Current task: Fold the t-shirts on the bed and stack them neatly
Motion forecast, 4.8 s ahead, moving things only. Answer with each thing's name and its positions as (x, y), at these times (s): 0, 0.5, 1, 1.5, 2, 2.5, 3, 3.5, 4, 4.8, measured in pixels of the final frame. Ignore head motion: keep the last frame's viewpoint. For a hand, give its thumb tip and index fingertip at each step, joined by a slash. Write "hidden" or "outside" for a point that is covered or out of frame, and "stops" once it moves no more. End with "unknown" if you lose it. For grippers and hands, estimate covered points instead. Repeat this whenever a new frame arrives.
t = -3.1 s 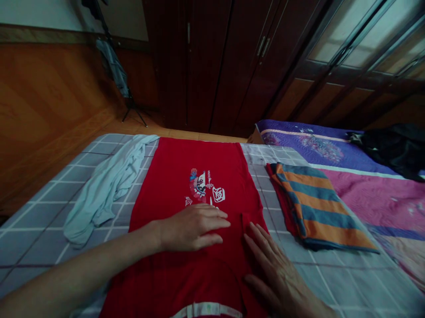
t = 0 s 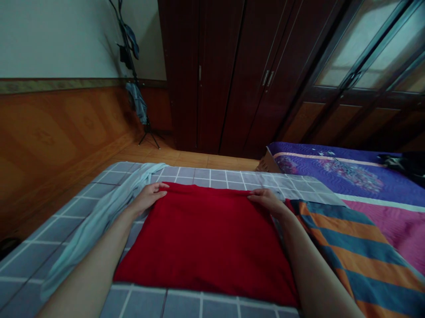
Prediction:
left hand: (169, 191)/(170, 186) (168, 190)/(168, 185) (183, 205)/(188, 198) (191, 219)/(193, 196) (189, 202)/(177, 186) (186, 197)/(180, 185) (187, 232)/(184, 207) (179, 292)/(175, 288) (186, 300)/(193, 292) (168, 257)/(163, 263)
right hand: (248, 198)/(248, 200) (247, 195)/(247, 199) (216, 213)/(219, 210) (203, 219)/(209, 198) (203, 219)/(210, 198) unknown

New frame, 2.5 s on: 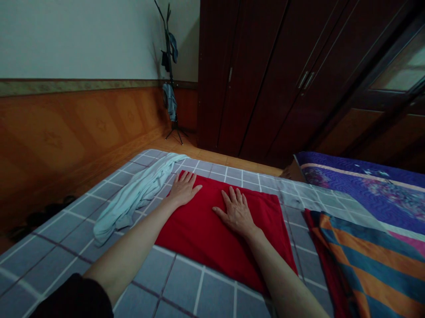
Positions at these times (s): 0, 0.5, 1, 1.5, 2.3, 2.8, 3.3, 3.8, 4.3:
left hand: (202, 187)/(197, 175) (198, 215)/(199, 194) (185, 258)/(183, 255) (191, 266)/(197, 262) (180, 230)/(176, 234) (191, 219)/(193, 196) (221, 195)/(220, 185) stops

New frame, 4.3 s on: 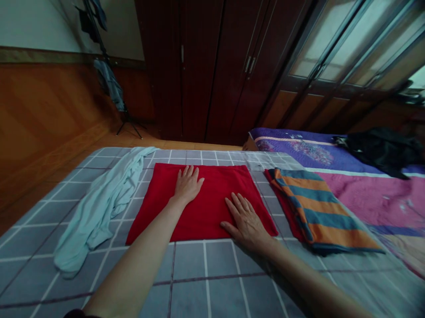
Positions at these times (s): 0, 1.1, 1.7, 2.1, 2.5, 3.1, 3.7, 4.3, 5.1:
left hand: (202, 179)/(198, 169) (208, 184)/(208, 175) (208, 184)/(208, 175) (209, 184)/(208, 175) (209, 184)/(208, 175) (206, 183)/(204, 173) (198, 181)/(194, 168) (180, 172)/(173, 161) (164, 192)/(158, 177)
right hand: (222, 223)/(226, 200) (241, 173)/(240, 173) (245, 171)/(248, 172) (243, 170)/(244, 170) (220, 180)/(229, 168) (227, 177)/(235, 167) (216, 182)/(222, 169) (232, 175)/(238, 166) (231, 175)/(237, 166)

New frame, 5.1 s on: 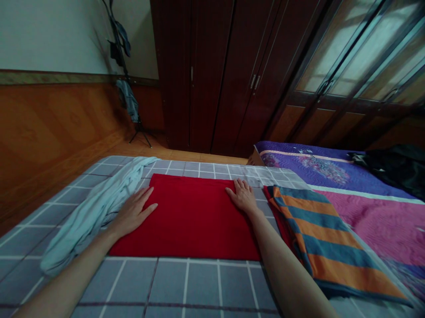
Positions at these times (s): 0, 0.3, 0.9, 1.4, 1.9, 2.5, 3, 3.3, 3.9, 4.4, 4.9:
red t-shirt: (193, 217) (193, 217) (194, 218) (181, 215) (158, 213) (157, 213) (160, 213) (160, 213) (160, 213) (156, 212) (157, 209)
left hand: (156, 203)/(153, 187) (152, 201)/(150, 187) (143, 198)/(146, 187) (140, 196)/(143, 184) (140, 195)/(142, 185) (138, 192)/(142, 185) (138, 195)/(143, 184) (136, 198)/(143, 186) (138, 197)/(143, 187) stops
right hand: (227, 189)/(234, 181) (237, 191)/(241, 186) (246, 217)/(257, 225) (222, 201)/(223, 195) (137, 211)/(135, 203) (139, 207)/(133, 204) (135, 220)/(134, 216) (135, 222)/(134, 221) (133, 225)/(133, 223) (113, 242)/(116, 240) (123, 247)/(125, 237)

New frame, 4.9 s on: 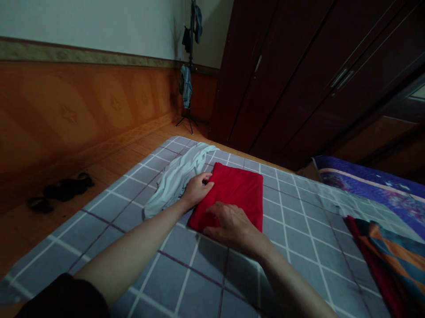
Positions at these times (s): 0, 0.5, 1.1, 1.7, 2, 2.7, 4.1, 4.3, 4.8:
left hand: (211, 183)/(213, 175) (209, 184)/(213, 175) (232, 215)/(237, 198) (234, 219)/(236, 200) (237, 234)/(238, 201) (240, 221)/(240, 199) (243, 242)/(243, 207) stops
right hand: (206, 227)/(205, 219) (215, 231)/(210, 233) (225, 249)/(217, 244) (266, 259)/(256, 255) (246, 242)/(244, 219) (244, 204)/(249, 190) (224, 186)/(224, 172) (212, 186)/(210, 175) (218, 178)/(222, 166)

